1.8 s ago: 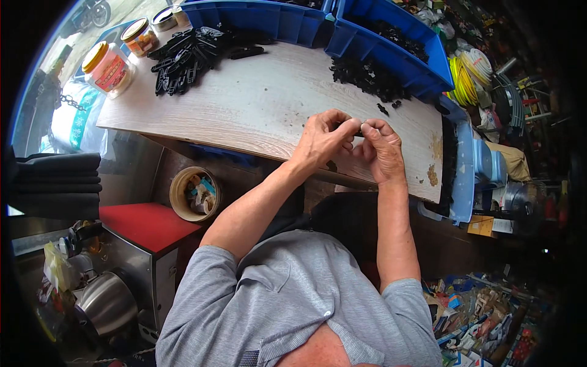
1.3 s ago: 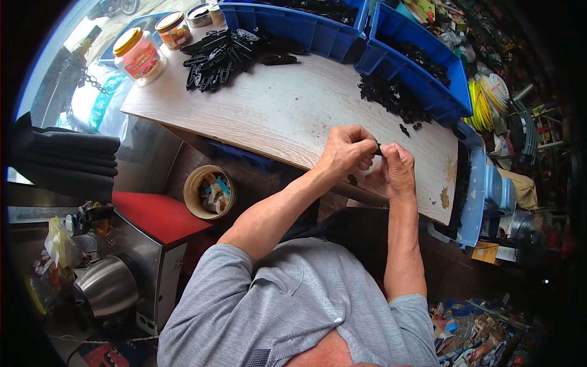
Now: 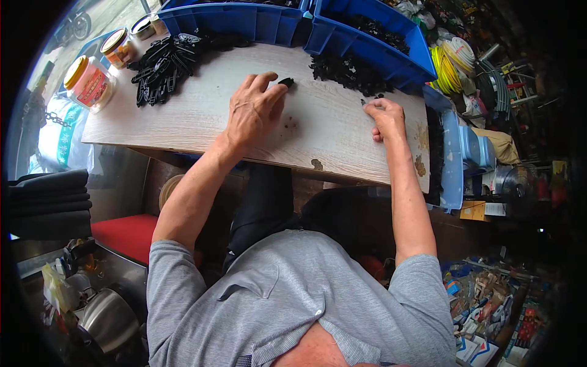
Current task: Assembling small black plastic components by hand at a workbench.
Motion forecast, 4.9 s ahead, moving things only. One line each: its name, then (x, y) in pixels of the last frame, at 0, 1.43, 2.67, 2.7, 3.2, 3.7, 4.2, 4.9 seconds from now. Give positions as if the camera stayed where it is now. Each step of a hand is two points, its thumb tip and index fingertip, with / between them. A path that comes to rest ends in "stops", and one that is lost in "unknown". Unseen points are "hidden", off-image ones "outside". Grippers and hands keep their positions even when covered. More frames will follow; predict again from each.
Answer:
long black plastic housing: (280, 86) (304, 108) (327, 119) (327, 119) (338, 126) (372, 112) hidden hidden
long black plastic housing: hidden hidden hidden hidden hidden (242, 47) (292, 96) (289, 94)
small black plastic insert: (364, 103) (348, 118) hidden hidden hidden hidden hidden hidden
left hand: (279, 100)/(285, 91) (303, 114)/(302, 101) (330, 115)/(331, 119) (329, 115)/(330, 118) (249, 50)/(246, 36) (232, 58)/(239, 45) (282, 101)/(288, 88) (283, 97)/(284, 89)
right hand: (366, 106)/(368, 107) (358, 119)/(356, 118) (342, 113)/(342, 122) (340, 114)/(341, 124) (353, 120)/(356, 135) (388, 112)/(383, 128) (392, 103)/(393, 99) (383, 104)/(383, 106)

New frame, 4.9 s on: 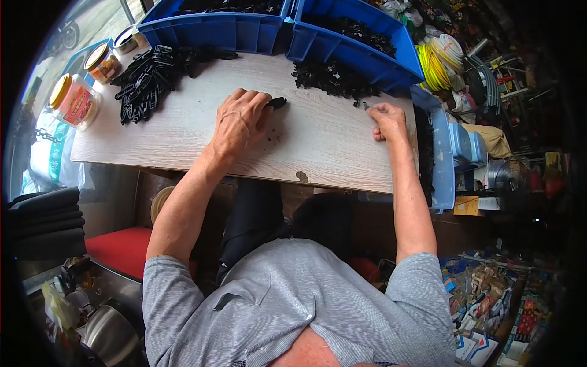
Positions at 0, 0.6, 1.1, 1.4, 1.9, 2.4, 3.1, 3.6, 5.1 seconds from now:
long black plastic housing: (272, 105) (276, 103) (268, 106) (268, 106) (272, 104) (316, 136) (322, 138) (327, 142) hidden
small black plastic insert: (366, 106) (367, 111) (342, 134) (336, 130) (338, 129) (332, 134) hidden hidden hidden
left hand: (266, 109)/(266, 100) (274, 112)/(275, 103) (339, 126)/(340, 130) (332, 119)/(334, 126) (266, 113)/(268, 98) (327, 145)/(325, 135) (322, 129)/(321, 134) (309, 119)/(304, 113) (314, 129)/(311, 124)
right hand: (369, 109)/(370, 111) (369, 114)/(370, 115) (343, 136)/(342, 134) (337, 138)/(339, 131) (345, 134)/(344, 129) (337, 135)/(336, 128) (334, 133)/(332, 129) (341, 134)/(343, 149) (359, 106)/(361, 109)

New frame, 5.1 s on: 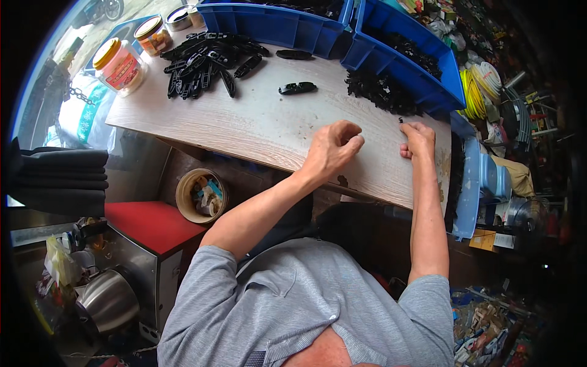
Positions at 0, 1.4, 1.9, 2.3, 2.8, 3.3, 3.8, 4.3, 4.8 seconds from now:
long black plastic housing: (298, 88) (298, 88) (317, 102) (326, 100) (337, 111) (365, 141) (370, 146) stops
small black plastic insert: (401, 121) (371, 141) (375, 138) (375, 138) (379, 136) (376, 142) hidden hidden hidden
left hand: (360, 137)/(357, 132) (318, 96)/(304, 88) (328, 116)/(320, 109) (326, 115)/(323, 108) (329, 120)/(331, 108) (373, 147)/(372, 141) (373, 136)/(369, 140) stops
right hand: (402, 123)/(403, 126) (378, 143)/(380, 140) (382, 141)/(383, 138) (382, 140)/(383, 137) (386, 140)/(386, 136) (382, 144)/(383, 138) (382, 145)/(383, 140) stops

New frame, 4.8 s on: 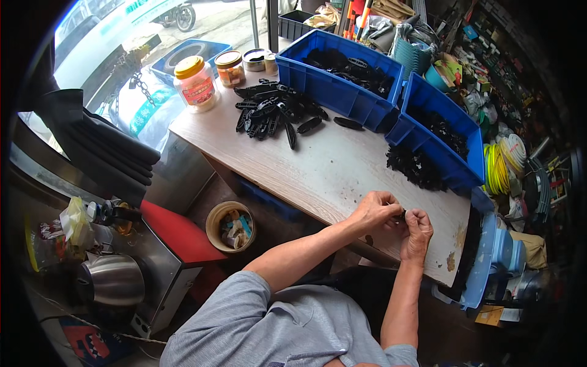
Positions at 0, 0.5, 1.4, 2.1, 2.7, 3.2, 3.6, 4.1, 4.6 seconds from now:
long black plastic housing: (400, 214) (401, 215) (458, 213) hidden hidden hidden hidden hidden hidden
long black plastic housing: (349, 124) (349, 124) (350, 122) (369, 171) (367, 170) stops
small black plastic insert: hidden hidden hidden hidden (440, 190) (440, 194) (442, 199) (415, 215) (406, 214)
left hand: (401, 208)/(398, 211) (399, 210)/(396, 211) (344, 128)/(347, 116) (364, 175)/(365, 166) (362, 173)/(363, 166) (362, 172)/(359, 165) (365, 171)/(363, 161) (405, 212)/(411, 203) (401, 208)/(402, 210)
right hand: (408, 213)/(411, 212) (410, 212)/(412, 212) (462, 220)/(451, 225) (440, 191)/(443, 187) (439, 190)/(442, 192) (440, 199)/(441, 198) (443, 203)/(442, 206) (422, 218)/(418, 224) (413, 217)/(410, 215)

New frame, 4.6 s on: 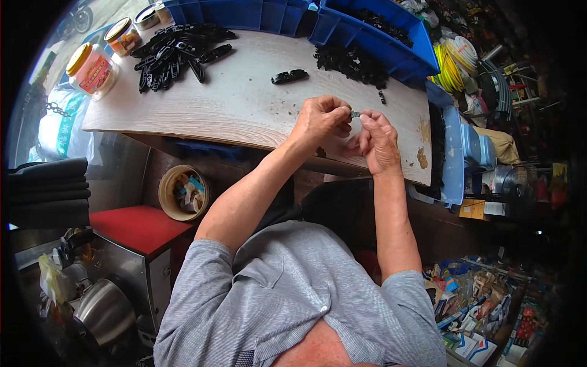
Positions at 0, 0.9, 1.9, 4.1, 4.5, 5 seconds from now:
long black plastic housing: (289, 77) (303, 83) (343, 121) hidden hidden hidden
small black plastic insert: (382, 97) (382, 97) (382, 97) (358, 103) (342, 110) (340, 111)
left hand: (348, 109)/(349, 111) (307, 97)/(303, 88) (350, 123)/(349, 120) (340, 104)/(335, 102) (334, 106)/(335, 108) (281, 75)/(273, 61)
right hand: (365, 116)/(361, 115) (365, 118)/(364, 118) (362, 120)/(362, 116) (364, 108)/(366, 110) (343, 117)/(346, 111) (348, 111)/(348, 111)

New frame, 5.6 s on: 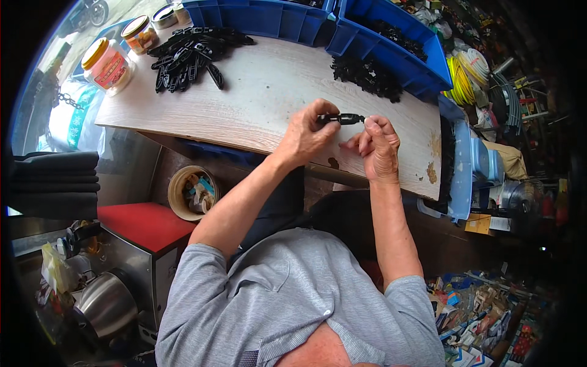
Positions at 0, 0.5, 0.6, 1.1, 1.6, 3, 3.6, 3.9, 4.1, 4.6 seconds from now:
long black plastic housing: (338, 118) (340, 126) (338, 125) (340, 123) (380, 121) hidden hidden hidden hidden hidden
long black plastic housing: (216, 75) (216, 75) (216, 75) (216, 75) (216, 75) (216, 75) (216, 75) (216, 75) (267, 82) (338, 126)
small black plastic insert: hidden hidden hidden hidden hidden (386, 111) (365, 124) (352, 133) (353, 126) (353, 121)
left hand: (335, 124)/(334, 115) (351, 134)/(349, 127) (350, 132)/(347, 126) (345, 122)/(346, 123) (269, 90)/(263, 77) (334, 119)/(333, 112) (362, 122)/(361, 125) (339, 123)/(329, 111) (271, 88)/(262, 72) (347, 132)/(346, 123)
right hand: (369, 122)/(367, 122) (361, 125)/(362, 121) (359, 124)/(359, 120) (358, 119)/(357, 128) (398, 122)/(393, 141) (388, 112)/(388, 117) (370, 124)/(369, 122) (361, 128)/(360, 127) (361, 123)/(359, 124) (362, 118)/(364, 116)

